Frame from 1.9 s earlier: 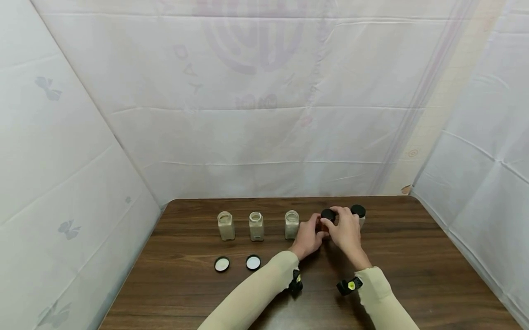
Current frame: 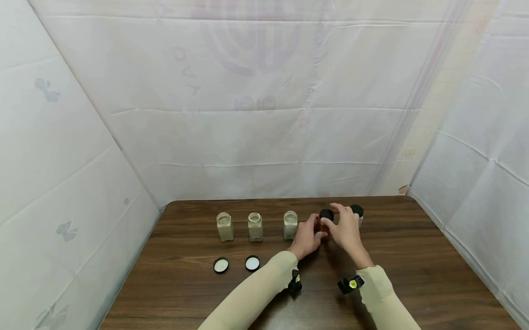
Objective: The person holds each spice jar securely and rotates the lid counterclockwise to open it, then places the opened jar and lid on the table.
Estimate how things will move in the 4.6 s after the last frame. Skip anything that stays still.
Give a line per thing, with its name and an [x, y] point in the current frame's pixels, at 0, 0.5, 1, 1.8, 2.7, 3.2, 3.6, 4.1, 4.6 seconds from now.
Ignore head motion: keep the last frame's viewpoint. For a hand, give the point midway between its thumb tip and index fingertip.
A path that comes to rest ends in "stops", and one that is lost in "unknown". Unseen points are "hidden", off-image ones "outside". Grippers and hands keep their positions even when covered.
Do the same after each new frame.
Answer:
black screw lid with white liner: [326, 215] [326, 214] [326, 214] [326, 215] [327, 214] [327, 213] [331, 215] [338, 218] [344, 226]
right hand: [321, 213] [320, 213] [321, 213] [321, 214] [321, 213] [321, 212] [322, 211] [328, 214] [334, 226]

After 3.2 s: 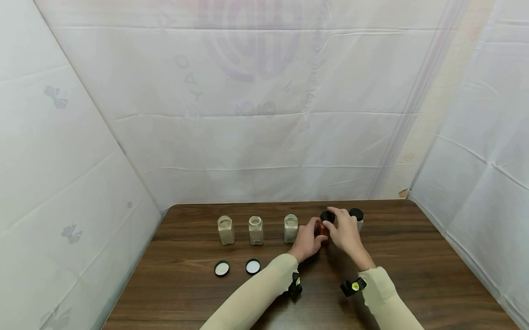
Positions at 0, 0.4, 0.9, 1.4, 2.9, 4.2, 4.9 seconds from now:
black screw lid with white liner: [327, 216] [331, 218] [338, 220] [344, 229] [340, 245] [328, 257] [324, 260]
right hand: [321, 215] [321, 214] [327, 217] [334, 229] [334, 245] [321, 257] [318, 261]

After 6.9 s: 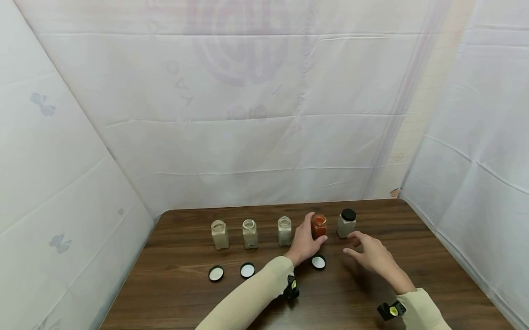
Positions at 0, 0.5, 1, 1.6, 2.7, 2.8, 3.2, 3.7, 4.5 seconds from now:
left hand: [315, 224] [323, 218] [333, 219] [344, 224] [340, 225] stops
right hand: [340, 245] [355, 241] [364, 241] [368, 237] [363, 215] [361, 213] [354, 211] [351, 213] [344, 213]

